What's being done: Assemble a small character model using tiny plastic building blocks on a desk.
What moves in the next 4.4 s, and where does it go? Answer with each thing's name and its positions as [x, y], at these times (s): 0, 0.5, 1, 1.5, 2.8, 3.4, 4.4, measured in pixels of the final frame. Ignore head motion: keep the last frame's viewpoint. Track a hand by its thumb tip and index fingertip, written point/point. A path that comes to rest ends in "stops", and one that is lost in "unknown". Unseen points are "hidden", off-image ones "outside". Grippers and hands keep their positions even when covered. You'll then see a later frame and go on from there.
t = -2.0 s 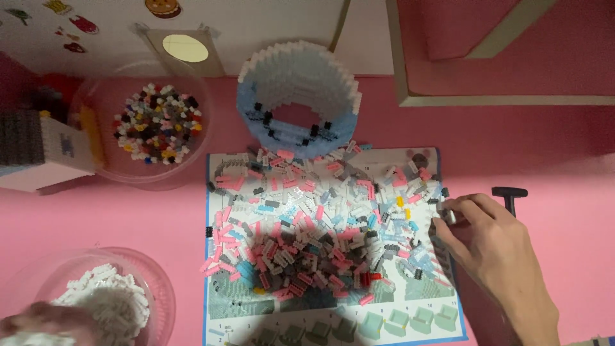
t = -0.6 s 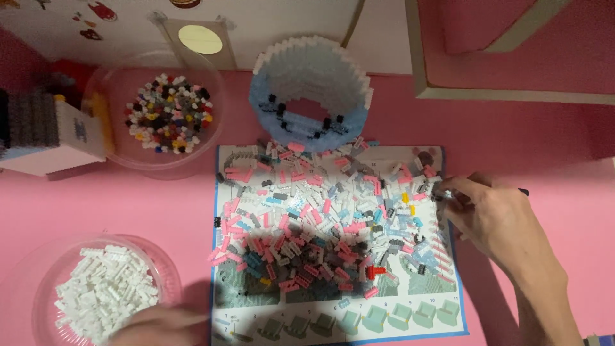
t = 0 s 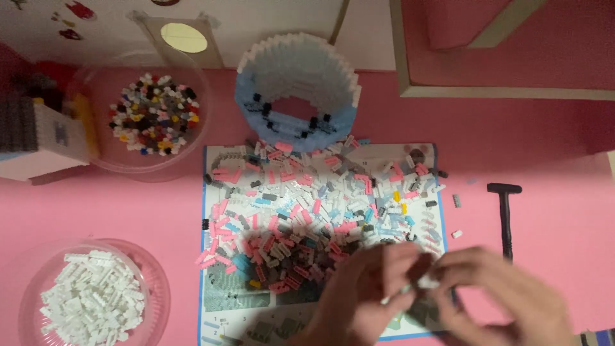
round blue and white block model: [297, 92] [297, 92] [297, 92] [297, 92] [303, 95] [358, 103] [284, 104]
pile of pink, white and blue bricks: [312, 215] [312, 215] [312, 215] [315, 229] [317, 229] [324, 233] [320, 246]
left hand: [404, 287]/[404, 249] [315, 233]/[305, 271] [270, 193]/[257, 182] [292, 186]/[280, 176] [304, 192]/[278, 156] [331, 174]/[303, 135] [294, 219]/[286, 185]
right hand: [438, 300]/[440, 282] [463, 262]/[460, 242] [427, 237]/[426, 218] [336, 181]/[339, 136] [321, 159]/[322, 115] [363, 165]/[387, 132] [319, 158]/[312, 118]

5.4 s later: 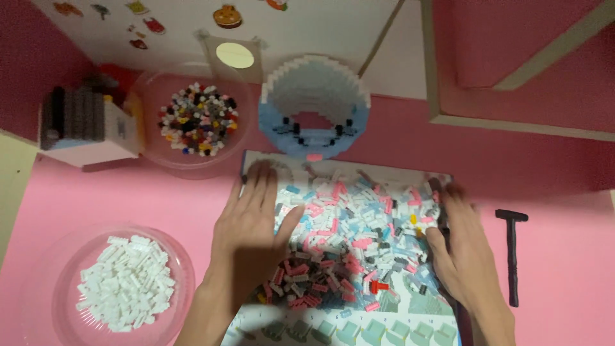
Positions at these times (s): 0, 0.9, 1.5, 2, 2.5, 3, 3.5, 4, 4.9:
pile of pink, white and blue bricks: [341, 240] [324, 251] [325, 249] [311, 245] stops
few small white bricks: hidden hidden hidden [370, 199] hidden hidden hidden [363, 233] [370, 225]
left hand: [299, 208]/[269, 174] [290, 207]/[287, 196] [308, 196]/[301, 197] [307, 195]/[312, 189] [271, 279]/[271, 302] [277, 307]/[274, 311] [273, 280]/[259, 263] [287, 263]/[280, 271] [233, 278]/[231, 322]
right hand: [432, 230]/[447, 198] [330, 195]/[317, 176] [326, 189]/[329, 178] [361, 212]/[369, 201] [341, 248]/[326, 221] [280, 263]/[273, 235] [291, 246]/[286, 235] [363, 236]/[359, 220] [334, 182]/[336, 168]

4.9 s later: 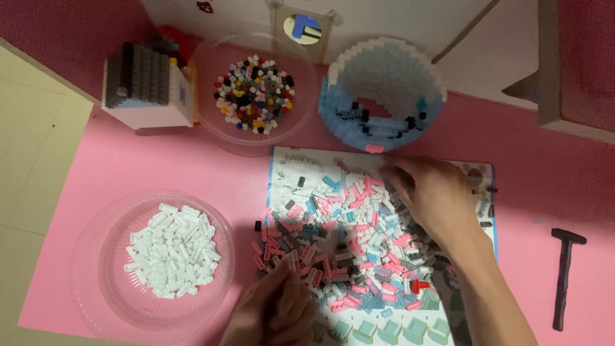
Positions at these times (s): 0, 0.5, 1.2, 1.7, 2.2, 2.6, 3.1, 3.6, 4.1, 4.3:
few small white bricks: [435, 223] [439, 218] hidden hidden hidden [452, 252] [449, 258] [446, 265] hidden hidden
left hand: [281, 262]/[279, 306] [308, 277]/[301, 255] [323, 260]/[318, 252] [341, 243]/[339, 228] [344, 265]/[342, 250] [345, 260]/[330, 261] [342, 257]/[349, 264] [404, 250]/[412, 240] [352, 249]/[352, 231] [232, 276]/[237, 277]
right hand: [392, 173]/[393, 159] [455, 206]/[442, 207] [384, 249]/[391, 240] [380, 246]/[388, 236] [386, 248]/[401, 233] [418, 231]/[414, 229] [441, 228]/[426, 234] [421, 243]/[403, 250] [376, 263]/[385, 272] [335, 176]/[326, 178]

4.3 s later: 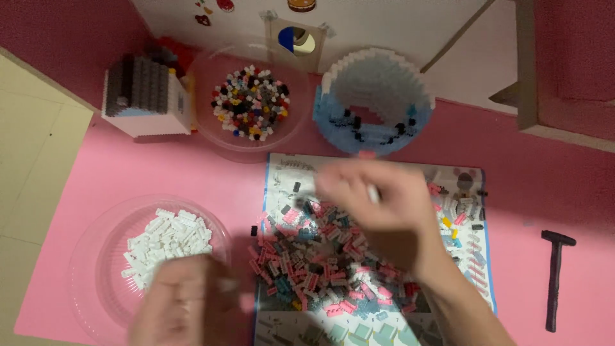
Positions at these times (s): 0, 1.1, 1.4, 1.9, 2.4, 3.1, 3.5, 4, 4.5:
left hand: [228, 278]/[233, 280] [217, 264]/[211, 252] [353, 270]/[351, 255] [411, 269]/[406, 257] [389, 273]/[386, 264] [394, 251]/[389, 247] [361, 215]/[354, 209] [363, 219]/[352, 227] [279, 247]/[279, 232]
right hand: [328, 180]/[319, 182] [338, 242]/[330, 236] [438, 236]/[411, 228] [415, 255]/[401, 266] [465, 214]/[469, 216] [445, 209]/[454, 197] [483, 215]/[479, 217] [381, 212]/[390, 207] [427, 197]/[416, 198]

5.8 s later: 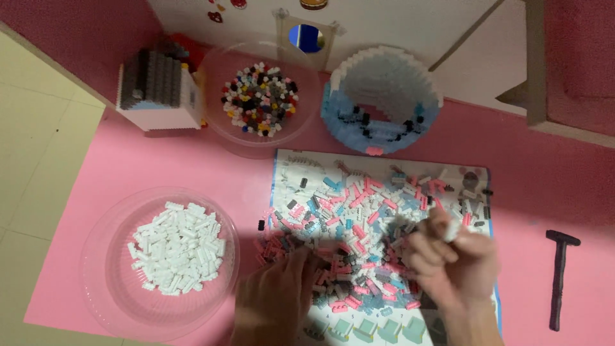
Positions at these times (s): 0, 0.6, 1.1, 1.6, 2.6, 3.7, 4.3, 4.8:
few small white bricks: [451, 231] hidden hidden [449, 243] hidden hidden hidden [445, 284]
left hand: [314, 263]/[300, 255] [311, 256]/[299, 255] [319, 261]/[314, 250] outside [319, 298]/[317, 275] [329, 277]/[323, 268] [322, 250]/[329, 259] [351, 238]/[346, 249]
right hand: [437, 238]/[432, 235] [394, 258]/[390, 251] [380, 260]/[379, 246] [431, 246]/[432, 239] [348, 299]/[349, 295] [433, 246]/[426, 265] [373, 261]/[377, 249] [408, 269]/[403, 262]

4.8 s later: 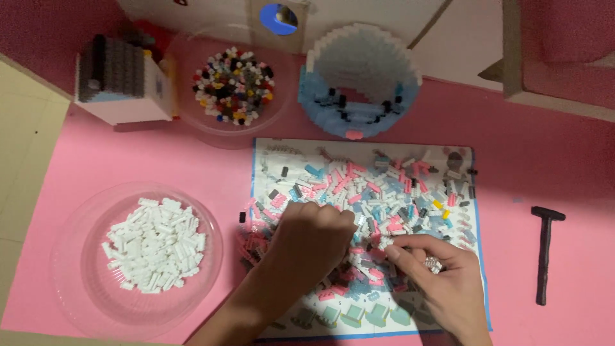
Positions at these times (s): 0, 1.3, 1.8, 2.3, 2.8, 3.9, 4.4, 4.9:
handful of white bricks: hidden hidden [348, 210] [369, 192] [366, 211] [354, 259] [282, 265] [197, 272]
few small white bricks: [432, 264] [448, 256] [484, 239] hidden hidden hidden hidden hidden
left hand: [336, 224]/[331, 235] [353, 209]/[348, 202] [360, 209]/[358, 189] [367, 160]/[384, 160] [388, 202]/[387, 177] [367, 235]/[381, 229] [332, 231]/[324, 273] [304, 235]/[296, 272]
right hand: [395, 252]/[391, 245] [414, 243]/[410, 238] [428, 227]/[428, 211] [379, 216]/[377, 192] [439, 252]/[433, 222] [429, 263]/[428, 249] [410, 255]/[419, 237] [401, 246]/[403, 224]

